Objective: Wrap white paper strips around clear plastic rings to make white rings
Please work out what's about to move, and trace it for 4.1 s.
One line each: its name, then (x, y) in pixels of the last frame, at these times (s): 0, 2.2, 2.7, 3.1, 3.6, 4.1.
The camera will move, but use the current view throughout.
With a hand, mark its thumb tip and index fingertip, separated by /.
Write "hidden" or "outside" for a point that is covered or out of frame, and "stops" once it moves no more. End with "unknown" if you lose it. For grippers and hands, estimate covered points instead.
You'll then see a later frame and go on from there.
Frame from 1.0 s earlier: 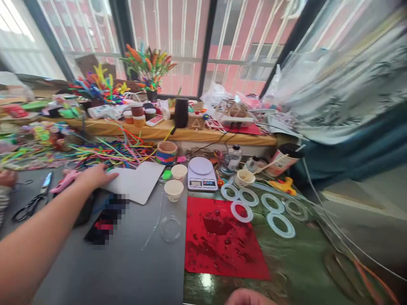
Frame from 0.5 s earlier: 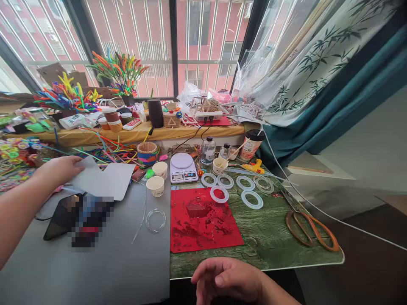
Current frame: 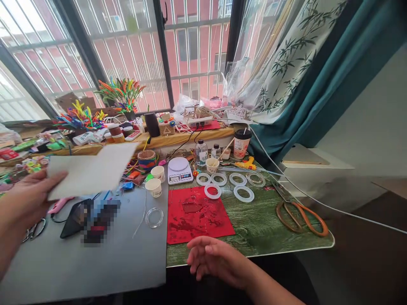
white sandpaper sheet: (91, 172) hidden hidden hidden (127, 249) (128, 271)
clear plastic ring: (154, 218) (154, 218) (154, 218) (154, 218) (154, 207) (146, 242)
white paper cup: (153, 187) (149, 192) (143, 191) stops
right hand: (204, 250)/(190, 246) (147, 199)/(149, 184) (139, 196)/(148, 179) (149, 204)/(149, 193) (158, 201)/(156, 202) (149, 231)/(147, 231)

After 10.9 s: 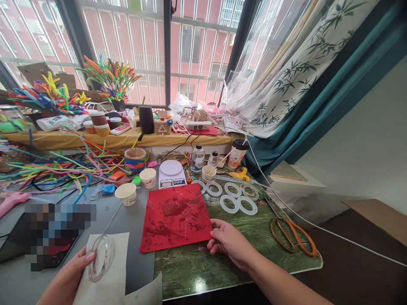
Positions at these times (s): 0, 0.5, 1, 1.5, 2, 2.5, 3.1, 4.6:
white sandpaper sheet: (111, 278) (136, 286) (210, 271) (191, 249) (189, 251) (194, 258) (267, 254) (226, 261)
clear plastic ring: (100, 258) (137, 256) (216, 233) (192, 210) (194, 214) (185, 216) (194, 219) (199, 226)
stained red mat: (176, 216) (167, 211) stops
left hand: (101, 259)/(106, 236) (132, 250)/(135, 245) (213, 228)/(209, 222) (189, 206)/(187, 200) (186, 211)/(186, 189) (186, 206)/(192, 201) (192, 207)/(195, 205) (202, 227)/(204, 220)
right hand: (207, 233)/(202, 225) (208, 250)/(199, 245) (223, 227)/(223, 229) (196, 207)/(197, 204) (201, 217)/(201, 213) (206, 229)/(204, 220) (275, 222)/(255, 189) (240, 187)/(247, 191)

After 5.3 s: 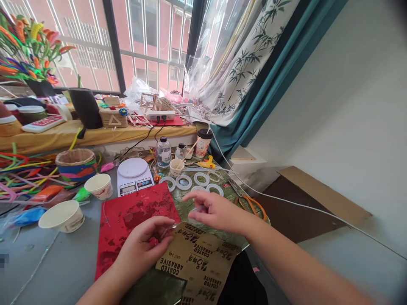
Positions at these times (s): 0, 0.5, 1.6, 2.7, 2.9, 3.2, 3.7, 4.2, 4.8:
white sandpaper sheet: (198, 261) (200, 275) (194, 261) (179, 285) (179, 280) (213, 273) (217, 260) (220, 253) (220, 251)
clear plastic ring: (165, 234) hidden hidden (155, 247) (169, 225) (237, 241) (220, 235) (224, 233) (224, 233)
clear plastic ring: (214, 205) (208, 247) (227, 176) (215, 176) stops
left hand: (171, 234)/(173, 223) (170, 237)/(180, 239) (168, 228)/(171, 223) (153, 224)/(153, 210) (164, 243)/(172, 214) (201, 276)/(196, 227) (214, 245)/(203, 222) (104, 260)/(96, 248) (117, 226)/(109, 230)
right hand: (191, 217)/(184, 205) (182, 247)/(178, 242) (219, 164)/(221, 164) (164, 218)/(162, 218) (179, 206)/(176, 207) (237, 197)/(233, 195) (222, 217)/(218, 218) (225, 220)/(220, 219) (225, 220)/(220, 220)

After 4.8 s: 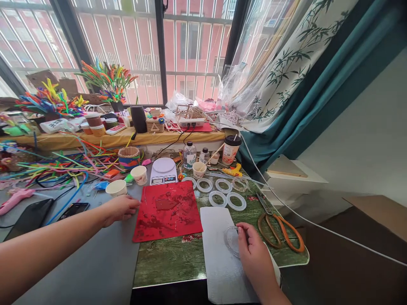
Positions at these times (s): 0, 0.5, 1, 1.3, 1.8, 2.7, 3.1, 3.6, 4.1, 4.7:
white paper cup: (139, 175) (139, 175) (139, 175) (140, 175) (129, 179) (124, 177) stops
stained red mat: (168, 210) (168, 210) (168, 210) (168, 210) (168, 210) (170, 209) (166, 207) (164, 193) (165, 184) (161, 179)
left hand: (146, 203)/(141, 205) (163, 175)/(162, 173) (165, 172)/(163, 167) (152, 174)/(148, 161) (130, 181)/(134, 176) (147, 202)/(142, 203) (145, 211)/(142, 205) (141, 208)/(140, 200) (156, 201)/(152, 192) (160, 196)/(154, 186)

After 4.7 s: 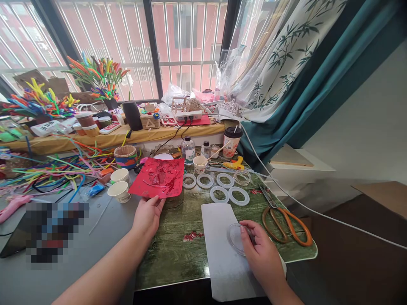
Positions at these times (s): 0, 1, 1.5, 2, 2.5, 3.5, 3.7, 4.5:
white sandpaper sheet: (228, 253) (226, 254) (186, 254) (190, 251) (182, 227) stops
clear plastic ring: (238, 239) (237, 239) (184, 225) (201, 234) (190, 218) (181, 224) (178, 212) (178, 211)
left hand: (159, 196)/(151, 185) (149, 197)/(150, 195) (168, 273)/(180, 256) (186, 301)/(191, 258) (186, 266)/(186, 237) (200, 271)/(202, 252) (197, 271)/(202, 252) (192, 268)/(192, 249)
right hand: (241, 228)/(239, 225) (239, 228)/(237, 225) (187, 214)/(184, 211) (203, 235)/(201, 221) (191, 229)/(184, 211) (173, 222)/(172, 215) (172, 218)/(173, 212) (168, 213)/(172, 211)

